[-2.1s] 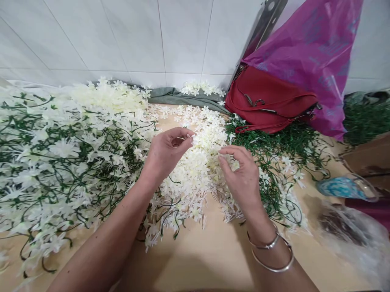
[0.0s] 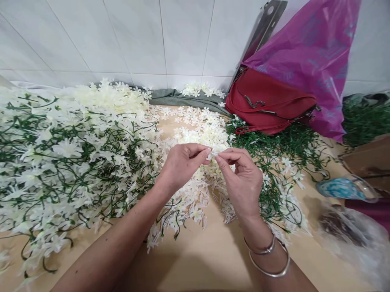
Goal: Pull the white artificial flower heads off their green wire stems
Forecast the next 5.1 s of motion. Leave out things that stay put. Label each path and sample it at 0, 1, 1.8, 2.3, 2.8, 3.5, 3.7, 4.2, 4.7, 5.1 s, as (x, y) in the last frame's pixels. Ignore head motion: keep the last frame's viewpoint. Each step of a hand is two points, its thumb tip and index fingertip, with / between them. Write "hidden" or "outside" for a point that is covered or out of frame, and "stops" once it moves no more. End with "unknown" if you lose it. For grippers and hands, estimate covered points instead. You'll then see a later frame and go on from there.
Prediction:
white artificial flower head: (211, 154) (221, 152) (227, 152) (222, 155) (231, 153) (229, 155) (228, 156) (227, 155) (223, 157) (223, 158)
green wire stem: hidden hidden hidden (206, 156) (223, 156) (203, 177) (203, 177) (206, 178) (206, 177) (207, 181)
left hand: (214, 152)/(214, 154) (219, 155)/(224, 157) (211, 146)/(215, 148) (202, 135)/(203, 133) (214, 155)/(231, 148) (218, 153)/(218, 156) (219, 153)/(221, 156) (223, 156)/(222, 158) stops
right hand: (220, 157)/(219, 157) (220, 156)/(222, 157) (226, 154)/(236, 156) (219, 155)/(221, 154) (230, 152)/(233, 152) (228, 155)/(231, 156) (226, 156)/(229, 156) (226, 156)/(229, 156) (222, 157)/(224, 157) (222, 157)/(223, 155)

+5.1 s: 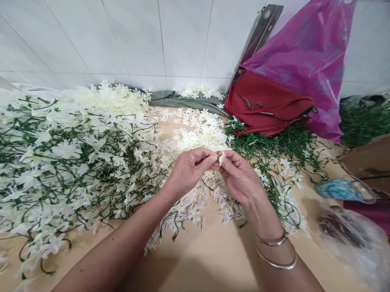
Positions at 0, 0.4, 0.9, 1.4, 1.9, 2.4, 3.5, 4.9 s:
left hand: (220, 158)/(220, 160) (219, 156)/(220, 159) (217, 159)/(217, 163) (218, 161)/(217, 164) (217, 160)/(219, 163) (186, 134)/(186, 131) (208, 163)/(210, 159) (212, 159)/(205, 162)
right hand: (220, 158)/(221, 156) (220, 158)/(223, 159) (219, 160)/(222, 160) (219, 162)/(223, 164) (223, 160)/(224, 160) (228, 152)/(230, 155) (217, 163)/(216, 163) (219, 158)/(227, 159)

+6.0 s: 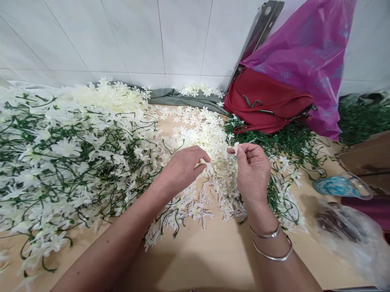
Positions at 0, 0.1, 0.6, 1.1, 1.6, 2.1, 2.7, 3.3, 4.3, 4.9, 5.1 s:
white artificial flower head: (236, 148) (236, 149) (238, 147) (230, 148) (227, 151) (228, 151) (232, 149) (221, 152) (218, 154) (220, 156) (217, 158)
green wire stem: hidden hidden hidden hidden hidden hidden (180, 142) (180, 125) (175, 160) (186, 164) (185, 173)
left hand: (202, 164)/(208, 164) (198, 168)/(207, 168) (193, 148)/(196, 149) (194, 149)/(192, 154) (190, 153)/(193, 149) (192, 159)/(193, 158) (175, 142)/(176, 139) (175, 132)/(176, 133) (169, 161)/(171, 164) (198, 155)/(198, 158) (201, 157)/(201, 160)
right hand: (239, 147)/(238, 148) (239, 147)/(239, 148) (241, 145)/(243, 145) (230, 149)/(234, 147) (225, 152)/(230, 148) (228, 151)/(231, 147) (231, 150)/(237, 147) (219, 155)/(223, 152) (217, 155)/(220, 153) (218, 158)/(222, 153) (216, 159)/(220, 155)

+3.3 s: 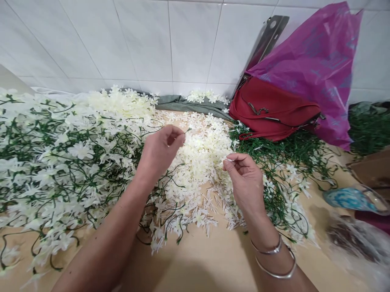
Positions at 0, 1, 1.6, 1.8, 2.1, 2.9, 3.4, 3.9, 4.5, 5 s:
white artificial flower head: (227, 159) (224, 160) (225, 163) (222, 164) (220, 165) stops
green wire stem: (186, 131) (180, 165) (192, 169) (191, 178) (194, 185) stops
left hand: (182, 137)/(183, 138) (174, 165)/(177, 168) (204, 161)/(204, 163) (207, 163)/(207, 166) (211, 166)/(210, 169) (217, 162)/(214, 166) (214, 163)/(212, 167) stops
right hand: (225, 161)/(228, 158) (223, 162)/(226, 159) (224, 164)/(228, 159) (222, 166)/(226, 161) (218, 166)/(223, 164) (220, 165)/(227, 166) (217, 167)/(224, 166) (223, 167)/(222, 160) (218, 167)/(220, 166) (218, 166)/(222, 164)

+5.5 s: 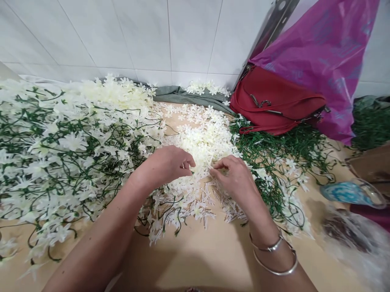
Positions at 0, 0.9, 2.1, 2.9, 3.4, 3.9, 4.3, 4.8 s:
white artificial flower head: hidden (221, 154) (225, 152) (227, 154) (224, 155) (222, 160) (204, 167) (198, 169)
green wire stem: hidden hidden hidden (183, 168) (181, 168) (205, 168) (189, 189) (187, 195)
left hand: (191, 170)/(194, 169) (201, 159)/(202, 163) (226, 155)/(230, 152) (182, 168)/(187, 172) (168, 183)/(168, 192) (197, 162)/(197, 160) (196, 168)/(196, 171) (197, 169)/(195, 173)
right hand: (212, 169)/(215, 172) (222, 157)/(222, 156) (228, 157)/(232, 156) (224, 155)/(229, 157) (222, 156)/(227, 158) (221, 160)/(222, 158) (204, 167)/(205, 168) (200, 169)/(201, 169)

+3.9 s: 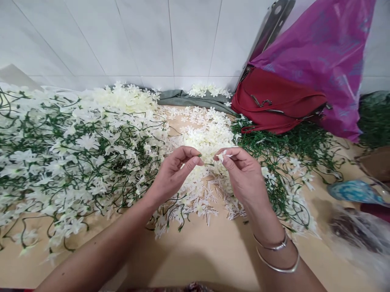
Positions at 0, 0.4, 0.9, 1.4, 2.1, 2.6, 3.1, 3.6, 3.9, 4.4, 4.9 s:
white artificial flower head: (222, 157) (205, 164) (200, 167) (201, 165) (199, 168) (202, 165) hidden hidden hidden hidden hidden
green wire stem: (206, 165) (191, 185) (189, 191) (189, 193) (187, 194) (187, 193) hidden hidden hidden hidden hidden
left hand: (198, 159)/(198, 158) (198, 165)/(198, 168) (199, 166)/(197, 171) (199, 168)/(199, 170) (198, 169)/(197, 175) (199, 166)/(200, 173) (167, 145)/(156, 125) (196, 173)/(200, 167) (191, 167)/(194, 169) (199, 172)/(200, 173) (192, 163)/(191, 159)
right hand: (221, 157)/(222, 155) (205, 164)/(206, 165) (201, 167)/(202, 167) (199, 167)/(201, 168) (199, 169)/(201, 170) (203, 164)/(205, 163) (238, 147)/(238, 149) (215, 163)/(213, 166) (233, 155)/(227, 155) (214, 171)/(213, 173) (227, 159)/(223, 157)

